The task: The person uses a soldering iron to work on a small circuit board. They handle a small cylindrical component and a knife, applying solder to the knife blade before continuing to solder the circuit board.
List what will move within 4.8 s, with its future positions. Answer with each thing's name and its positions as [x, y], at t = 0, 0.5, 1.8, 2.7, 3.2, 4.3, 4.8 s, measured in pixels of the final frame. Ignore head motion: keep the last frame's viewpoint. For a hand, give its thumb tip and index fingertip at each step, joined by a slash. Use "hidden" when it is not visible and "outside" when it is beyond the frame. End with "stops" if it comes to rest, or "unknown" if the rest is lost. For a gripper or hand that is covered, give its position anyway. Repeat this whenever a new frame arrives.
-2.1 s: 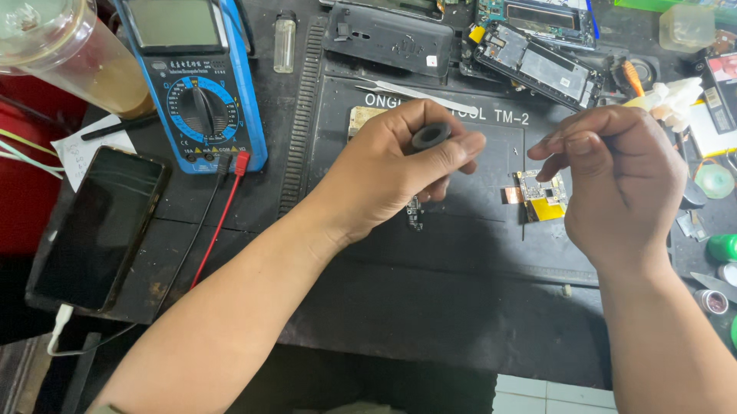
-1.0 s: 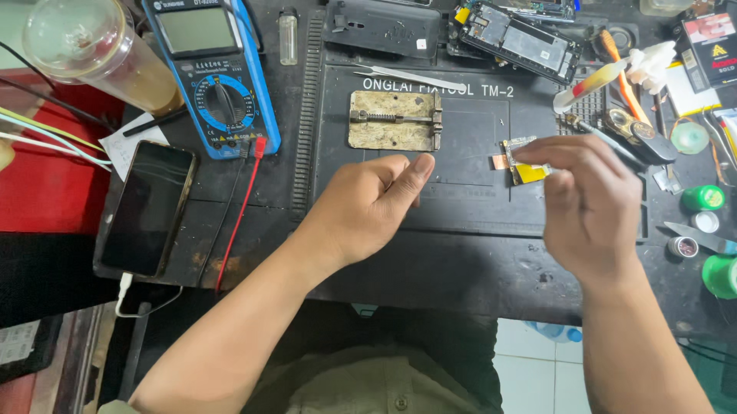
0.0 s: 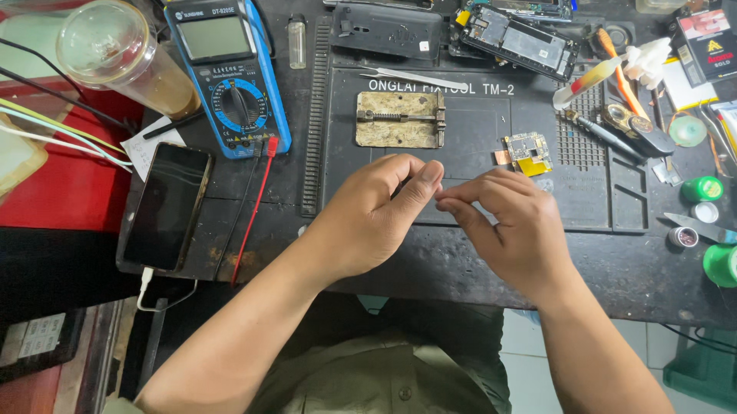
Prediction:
small copper wire spool: hidden [415, 171] [405, 176] [423, 262] [418, 265] hidden [579, 209]
left hand: [435, 168]/[437, 200] [415, 185]/[415, 152] [420, 187]/[425, 165] [440, 279]/[454, 248] [442, 283]/[440, 256] [599, 197]/[585, 206] [428, 206]/[436, 144]
right hand: [444, 201]/[443, 202] [484, 169]/[478, 171] [577, 143]/[573, 135] [456, 262]/[459, 255] [658, 165]/[657, 171] [709, 312]/[693, 308] [590, 244]/[586, 242]

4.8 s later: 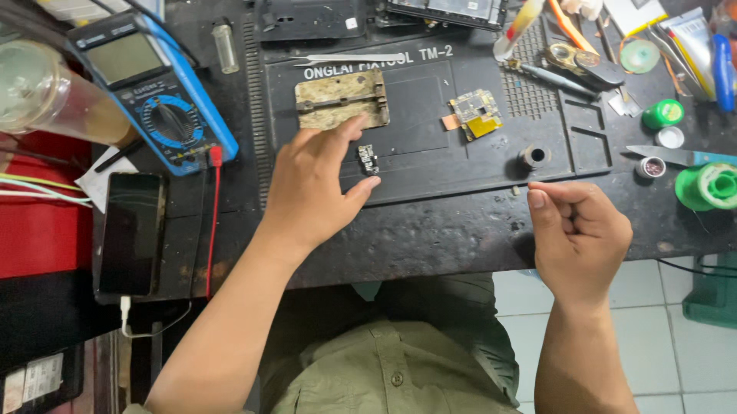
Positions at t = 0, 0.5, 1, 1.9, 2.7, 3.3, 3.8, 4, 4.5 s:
small black and white circuit board: [367, 159] [376, 146] [379, 145] [403, 97] stops
left hand: [374, 182]/[364, 117] [368, 168]/[394, 108] [372, 163]/[404, 97] [403, 115]/[424, 24] [445, 190]/[443, 149] [410, 161]/[431, 168] [409, 182]/[428, 180] [423, 191]/[434, 191] [420, 189]/[429, 189]
right hand: [539, 188]/[536, 187] [506, 184]/[506, 183] [457, 168]/[457, 165] [464, 170]/[464, 167] [464, 164]/[459, 165] [470, 155]/[466, 142] [466, 178]/[460, 177] [446, 184]/[447, 185] [553, 181]/[558, 158]

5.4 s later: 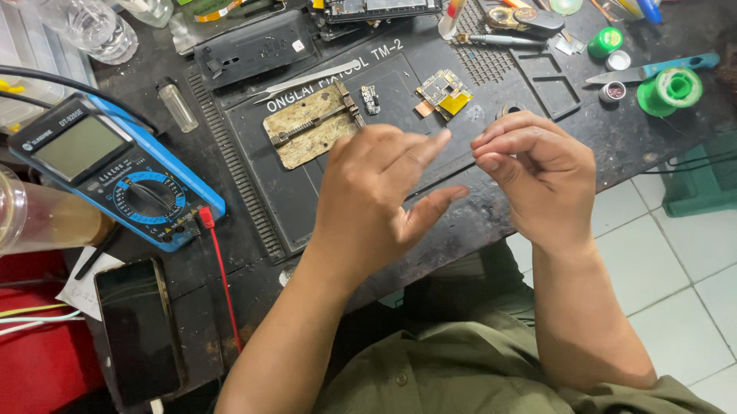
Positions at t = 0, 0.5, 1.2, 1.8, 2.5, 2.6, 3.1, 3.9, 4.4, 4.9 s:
knife with teal handle: [643, 72] [643, 72] [643, 72] [643, 72] [669, 56] [678, 39] [401, 168] [415, 175] [423, 179] [414, 166]
left hand: [461, 189]/[444, 137] [463, 178]/[471, 156] [449, 180]/[445, 203] [425, 166]/[430, 171] [402, 151]/[410, 149] [398, 150]/[408, 148] [377, 142]/[388, 139] [392, 142]/[402, 143] [417, 167]/[415, 176] [415, 157]/[407, 166]
right hand: [478, 152]/[481, 157] [471, 166]/[471, 166] [462, 174]/[461, 175] [676, 65]/[677, 46] [663, 59]/[662, 38] [667, 47]/[672, 25] [430, 149]/[438, 158] [410, 189]/[397, 193] [579, 192]/[574, 195] [447, 179]/[454, 143]

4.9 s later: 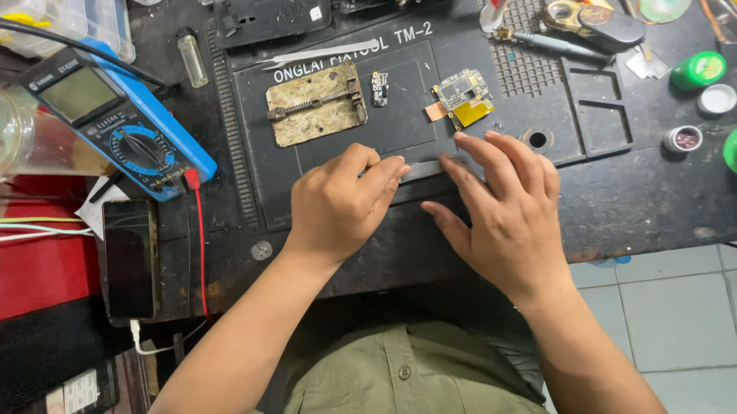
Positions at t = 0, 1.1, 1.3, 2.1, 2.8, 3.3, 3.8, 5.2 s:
left hand: [398, 166]/[388, 173] [398, 176]/[397, 180] [397, 175]/[398, 179] [401, 171]/[395, 180] [395, 179]/[393, 178] [391, 173]/[392, 187] [396, 171]/[406, 175] [396, 169]/[400, 174]
right hand: [425, 199]/[444, 161] [407, 205]/[423, 174] [412, 205]/[424, 171] [411, 201]/[414, 170] [410, 202]/[414, 171] [484, 235]/[486, 197] outside [647, 242]/[674, 231]

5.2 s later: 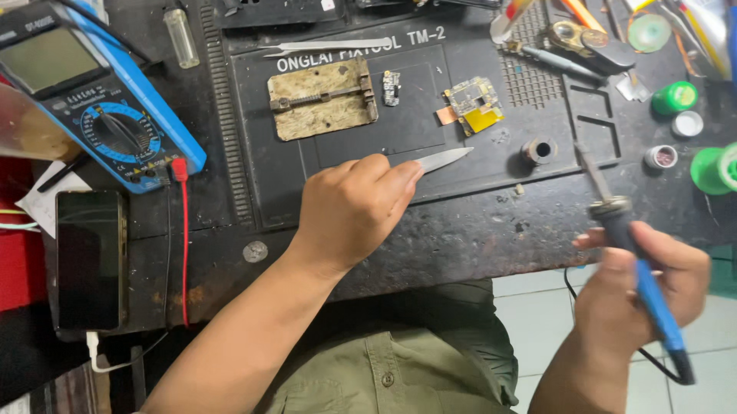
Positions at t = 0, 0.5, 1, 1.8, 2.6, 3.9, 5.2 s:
blue and black soldering iron: [631, 255] [519, 235] [509, 235] [502, 237] [506, 239] [512, 248] [511, 244]
left hand: [404, 171]/[410, 177] [392, 164]/[395, 187] [406, 163]/[412, 168] [407, 157]/[408, 174] [407, 162]/[418, 166] [405, 162]/[415, 169] [406, 160]/[412, 171]
right hand: [634, 250]/[654, 240] [495, 221]/[527, 223] [484, 224]/[513, 223] [478, 226]/[502, 225] [479, 229]/[505, 222] [486, 239]/[508, 231] [487, 231]/[510, 225]

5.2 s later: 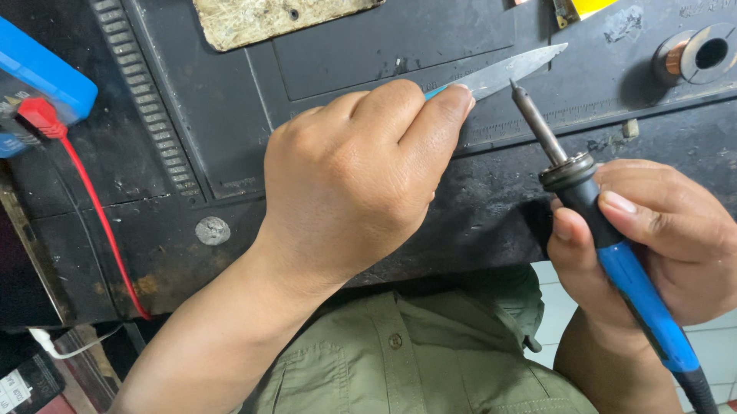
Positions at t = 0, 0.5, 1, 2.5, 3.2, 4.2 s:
blue and black soldering iron: [607, 238] [588, 234] [589, 234] [589, 235] [591, 235] [613, 241]
left hand: [434, 90]/[444, 109] [423, 92]/[434, 121] [415, 95]/[439, 116] [404, 100]/[427, 136] [409, 97]/[423, 140] [420, 93]/[434, 123]
right hand: [564, 210]/[610, 205] [544, 207]/[588, 204] [544, 206]/[588, 207] [542, 208]/[597, 224] [547, 209]/[589, 210] [571, 219]/[624, 213]

